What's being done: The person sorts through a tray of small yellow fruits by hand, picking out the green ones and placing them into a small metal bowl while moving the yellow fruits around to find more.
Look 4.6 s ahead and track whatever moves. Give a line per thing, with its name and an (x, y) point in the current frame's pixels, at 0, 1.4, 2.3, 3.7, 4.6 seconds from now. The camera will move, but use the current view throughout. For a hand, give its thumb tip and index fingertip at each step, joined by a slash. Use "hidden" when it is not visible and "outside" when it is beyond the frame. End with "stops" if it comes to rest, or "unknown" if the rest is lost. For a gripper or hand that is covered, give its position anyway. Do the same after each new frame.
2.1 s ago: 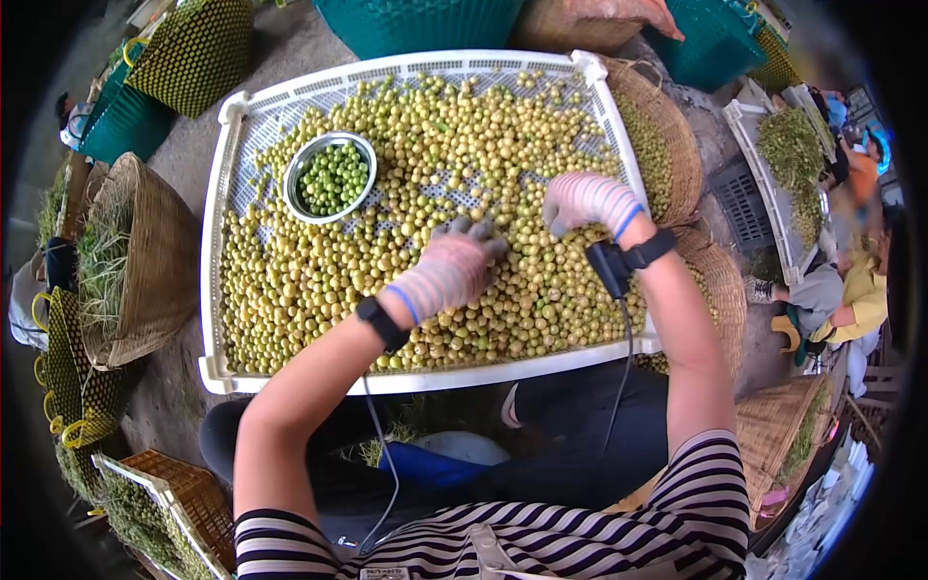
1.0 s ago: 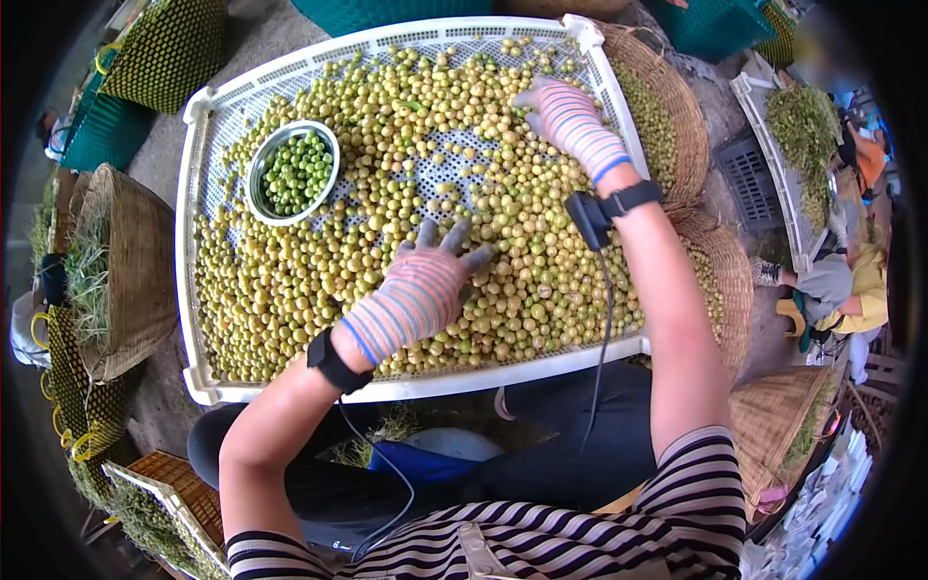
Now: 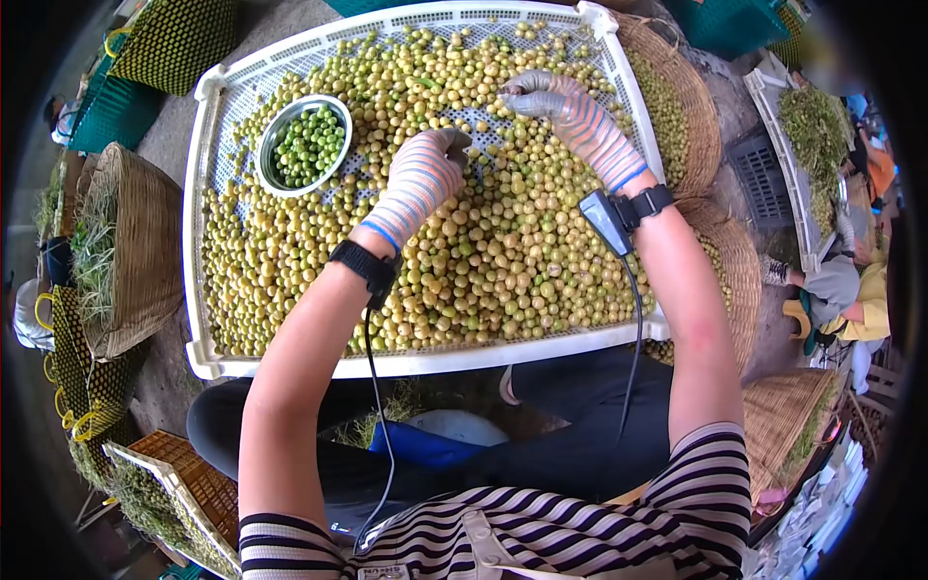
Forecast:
left hand: (466, 157)/(467, 143) (473, 386)/(470, 379) (427, 337)/(428, 334) (462, 159)/(475, 174) (446, 138)/(467, 153)
right hand: (519, 101)/(510, 94) (498, 185)/(501, 172) (528, 176)/(519, 174) (536, 166)/(539, 163) (492, 133)/(498, 126)

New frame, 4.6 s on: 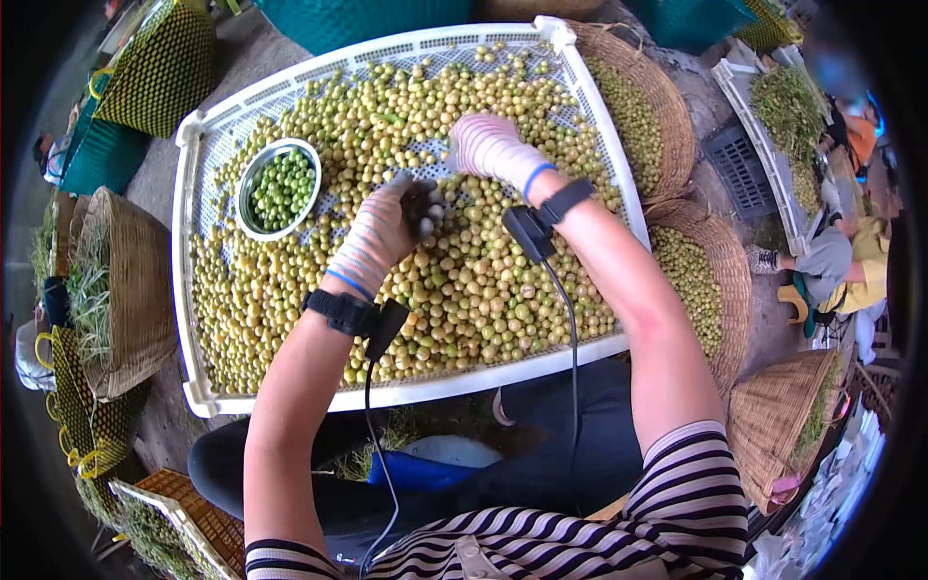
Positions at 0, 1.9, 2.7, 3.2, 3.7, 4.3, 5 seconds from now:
left hand: (409, 172)/(431, 185) (335, 156)/(338, 142) (454, 126)/(448, 121) (415, 148)/(428, 146) (414, 218)/(431, 225) (459, 193)/(446, 187) (446, 208)/(434, 195)
right hand: (454, 162)/(461, 154) (485, 215)/(477, 212) (487, 111)/(488, 104) (432, 155)/(431, 141) (503, 140)/(495, 129) (458, 166)/(460, 166) (437, 188)/(441, 191)

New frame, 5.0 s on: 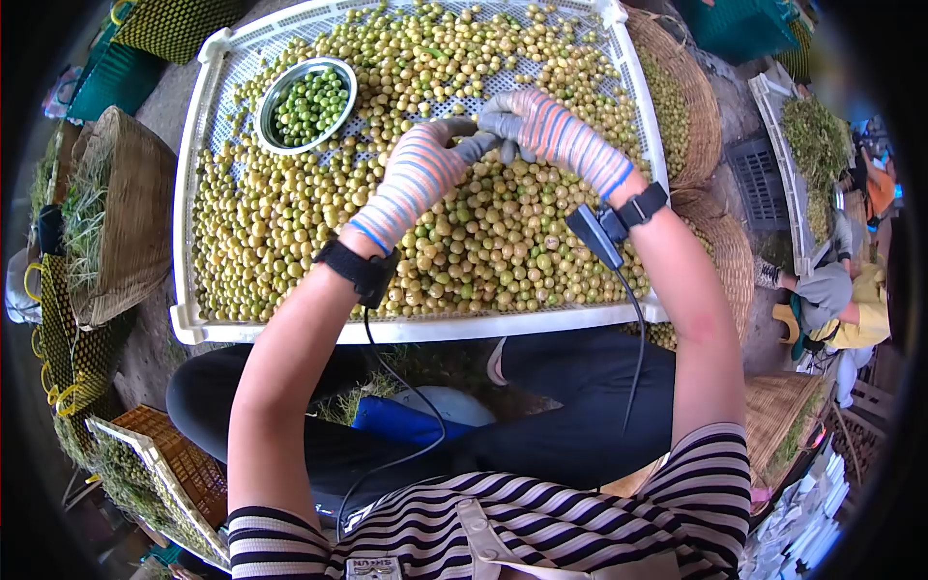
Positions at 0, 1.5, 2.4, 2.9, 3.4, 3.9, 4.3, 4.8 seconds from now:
left hand: (487, 142)/(474, 130) (520, 87)/(523, 105) (560, 81)/(549, 53) (550, 110)/(536, 102) (529, 46)/(532, 45) (545, 41)/(538, 43) (559, 60)/(569, 63) (537, 84)/(542, 82)
right hand: (482, 121)/(482, 127) (554, 96)/(561, 96) (584, 62)/(579, 53) (552, 41)/(558, 37) (595, 67)/(599, 78) (607, 78)/(603, 90) (581, 66)/(580, 73) (549, 87)/(564, 81)

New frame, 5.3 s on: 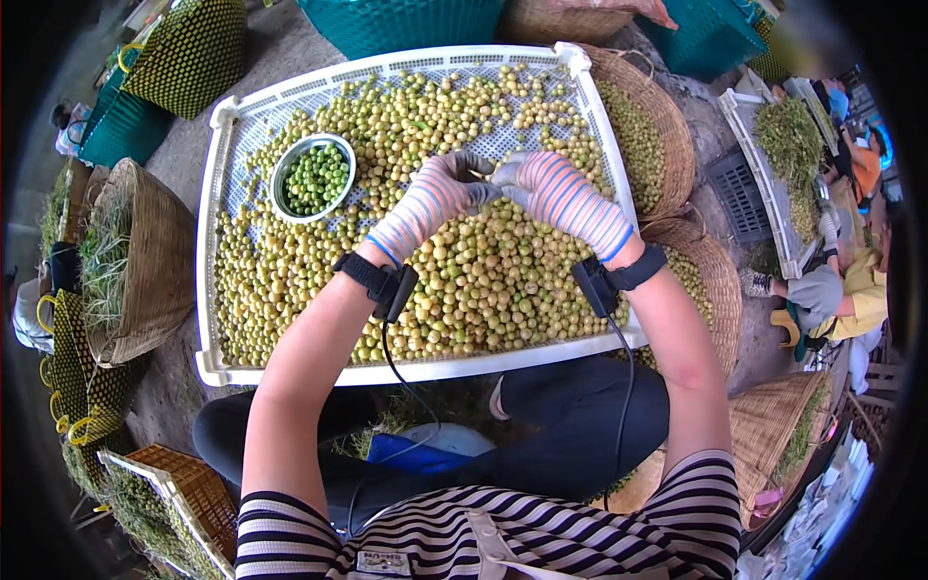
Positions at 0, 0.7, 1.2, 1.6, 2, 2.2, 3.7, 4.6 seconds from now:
left hand: (497, 192)/(494, 177) (486, 134)/(485, 147) (550, 147)/(548, 144) (530, 157)/(525, 133) (529, 182)/(526, 176) (513, 174)/(509, 172) (485, 164)/(480, 174) (474, 172)/(481, 182)
right hand: (503, 191)/(494, 182) (519, 337)/(492, 325) (597, 170)/(595, 165) (560, 118)/(540, 103) (543, 93)/(533, 86) (552, 107)/(548, 103) (537, 142)/(536, 137) (519, 171)/(509, 162)

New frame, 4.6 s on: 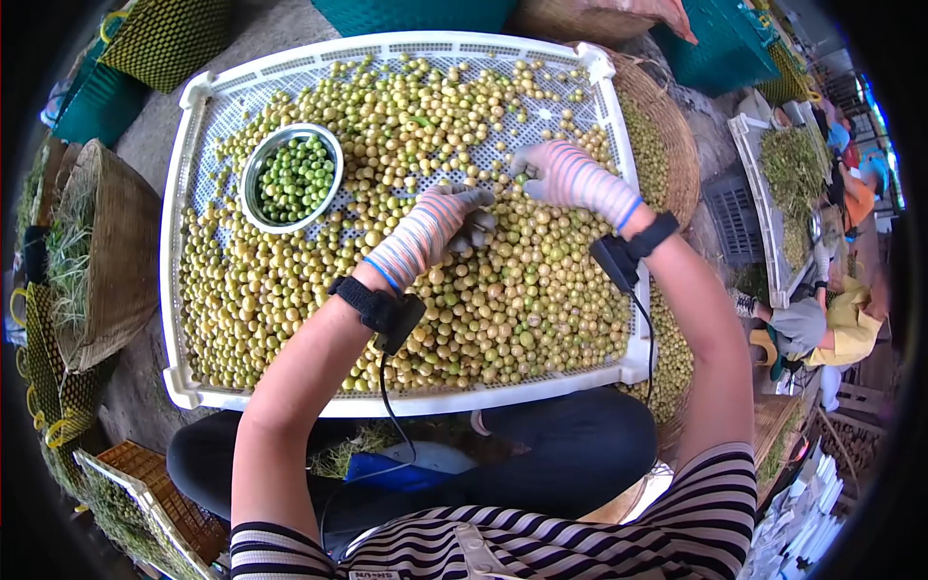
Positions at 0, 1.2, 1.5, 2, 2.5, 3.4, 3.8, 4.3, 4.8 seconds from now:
left hand: (486, 189)/(491, 200) (250, 192)/(255, 186) (261, 194)/(264, 182) (392, 208)/(398, 178) (499, 115)/(482, 94) (492, 127)/(469, 101) (512, 177)/(503, 168) (504, 132)/(494, 109) (474, 150)/(482, 162)
right hand: (534, 189)/(522, 176) (472, 164)/(467, 153) (511, 145)/(505, 136) (557, 85)/(528, 65) (505, 92)/(504, 94) (498, 110)/(504, 110) (542, 95)/(544, 92) (521, 113)/(519, 110) (532, 151)/(529, 154)

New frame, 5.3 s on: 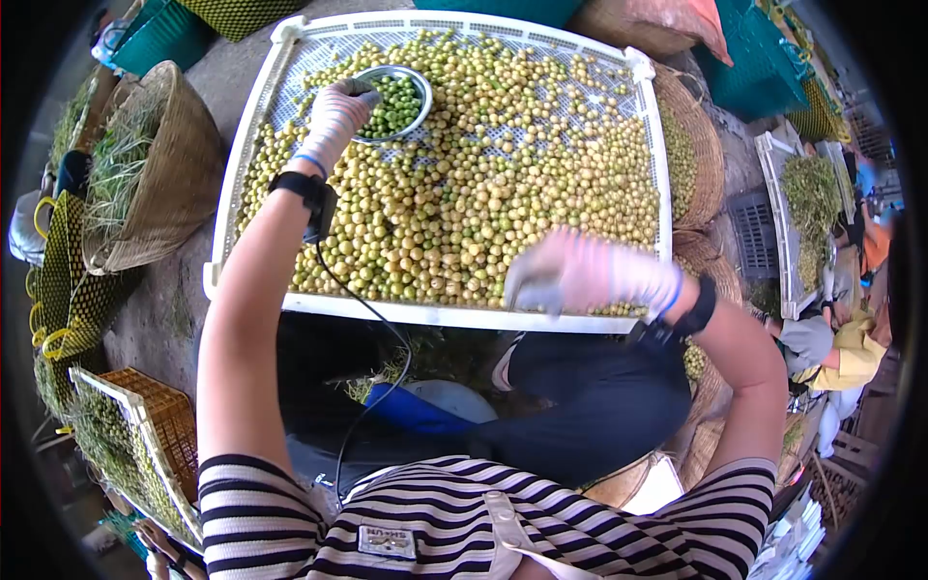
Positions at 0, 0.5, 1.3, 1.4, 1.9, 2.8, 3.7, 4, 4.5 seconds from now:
small green leaf: (499, 81) (499, 81) (499, 81) (499, 81) (499, 81) (499, 81) (529, 94) (518, 128) (522, 144)
handful of small green fruits: hidden hidden hidden hidden (546, 136) (547, 155) hidden hidden hidden
left hand: (383, 98)/(373, 88) (436, 143)/(431, 122) (549, 131)/(548, 135) (543, 117)/(546, 123) (551, 139)/(561, 135) (542, 141)/(556, 152) (516, 136)/(519, 162) (534, 156)/(528, 175) (544, 182)/(534, 183)
right hand: (523, 299)/(509, 294) (556, 244)/(532, 230) (557, 74)/(559, 70) (558, 76)/(558, 74) (561, 140)/(553, 135) (572, 96)/(571, 92) (533, 104)/(537, 102) (517, 136)/(520, 141) (528, 154)/(521, 149)

